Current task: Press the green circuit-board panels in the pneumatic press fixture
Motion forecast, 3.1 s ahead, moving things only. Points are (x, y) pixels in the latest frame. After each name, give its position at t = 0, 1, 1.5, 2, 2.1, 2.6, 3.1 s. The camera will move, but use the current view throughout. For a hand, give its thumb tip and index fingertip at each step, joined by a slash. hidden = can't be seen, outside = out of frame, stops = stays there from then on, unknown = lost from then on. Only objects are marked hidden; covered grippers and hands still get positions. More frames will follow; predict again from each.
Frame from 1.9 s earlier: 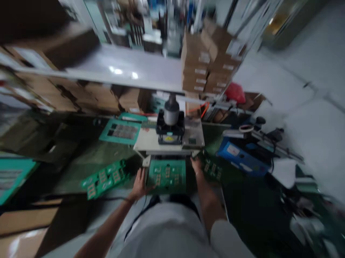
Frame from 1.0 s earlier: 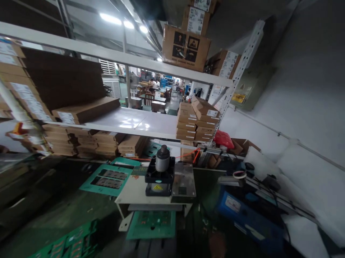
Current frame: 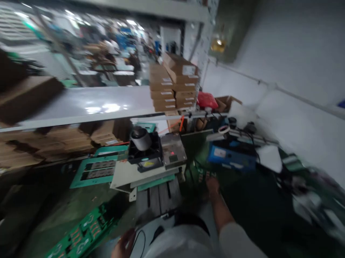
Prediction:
green circuit-board panel: (147, 201) (147, 201) (152, 210) (152, 211) (142, 214) (73, 247) (82, 237)
green circuit-board panel: (206, 176) (204, 174) (197, 184) (187, 199) (179, 202) (147, 217) (149, 213)
left hand: (134, 234)/(135, 233) (137, 219)/(137, 216) (158, 218)/(164, 196) (153, 219)/(156, 191) (144, 223)/(145, 196) (87, 245)/(85, 226) (149, 224)/(151, 201)

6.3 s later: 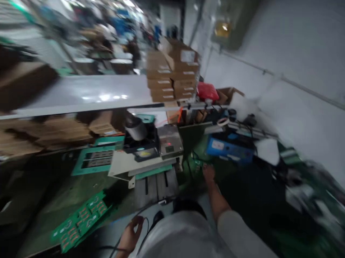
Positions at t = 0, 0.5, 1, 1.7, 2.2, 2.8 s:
green circuit-board panel: hidden hidden (158, 190) (161, 190) (88, 218) (83, 220)
green circuit-board panel: (202, 165) (205, 167) (206, 169) (198, 177) (165, 191) (159, 192)
left hand: (142, 222)/(143, 222) (151, 221)/(148, 222) (131, 208)/(130, 216) (159, 203)/(162, 181) (90, 228)/(88, 210) (145, 210)/(148, 188)
right hand: (202, 165)/(204, 169) (205, 169)/(208, 170) (207, 169)/(210, 170) (198, 182)/(202, 184) (163, 193)/(170, 192) (162, 195)/(168, 181)

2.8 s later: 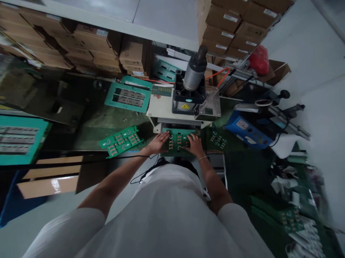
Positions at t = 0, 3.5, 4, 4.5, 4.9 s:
green circuit-board panel: (179, 142) (176, 129) (177, 142) (154, 140) (119, 143)
green circuit-board panel: (218, 140) hidden hidden hidden (174, 146)
left hand: (166, 150)/(170, 136) (172, 142)/(176, 133) (176, 151)/(179, 137) (152, 145)/(151, 135) (122, 148)/(122, 136)

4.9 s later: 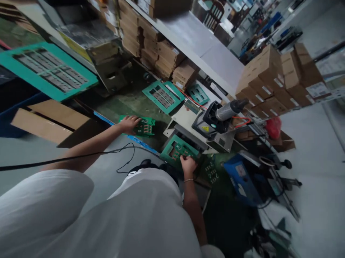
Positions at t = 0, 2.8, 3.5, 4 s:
green circuit-board panel: (139, 126) (156, 127) stops
green circuit-board panel: (182, 154) hidden hidden (188, 148)
green circuit-board panel: (212, 173) (212, 173) (216, 170) (220, 176)
left hand: (137, 132)/(143, 122) (165, 153)/(162, 152) (161, 156)/(159, 155) (178, 144)/(176, 141)
right hand: (183, 157)/(185, 160) (217, 172)/(215, 175) (214, 172)/(213, 174) (215, 177)/(214, 181)

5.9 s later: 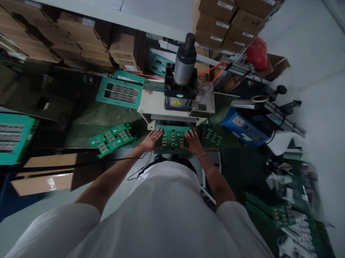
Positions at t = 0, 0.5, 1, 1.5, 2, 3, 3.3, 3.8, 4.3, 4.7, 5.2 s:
green circuit-board panel: (173, 139) (177, 130) (177, 130) (177, 130) (177, 130) (177, 130) (175, 138) (152, 133) (112, 137) stops
green circuit-board panel: (213, 137) (213, 137) (213, 137) (213, 137) (212, 138) (207, 139) (205, 141) (200, 137) (174, 139) stops
left hand: (161, 147)/(162, 133) (160, 146)/(149, 134) (161, 146)/(150, 133) (160, 147)/(150, 135) (158, 141)/(155, 136) (169, 135)/(169, 127) (172, 146)/(177, 133) (152, 144)/(153, 125) (127, 143)/(123, 128) (160, 147)/(163, 133) (160, 147)/(160, 133)

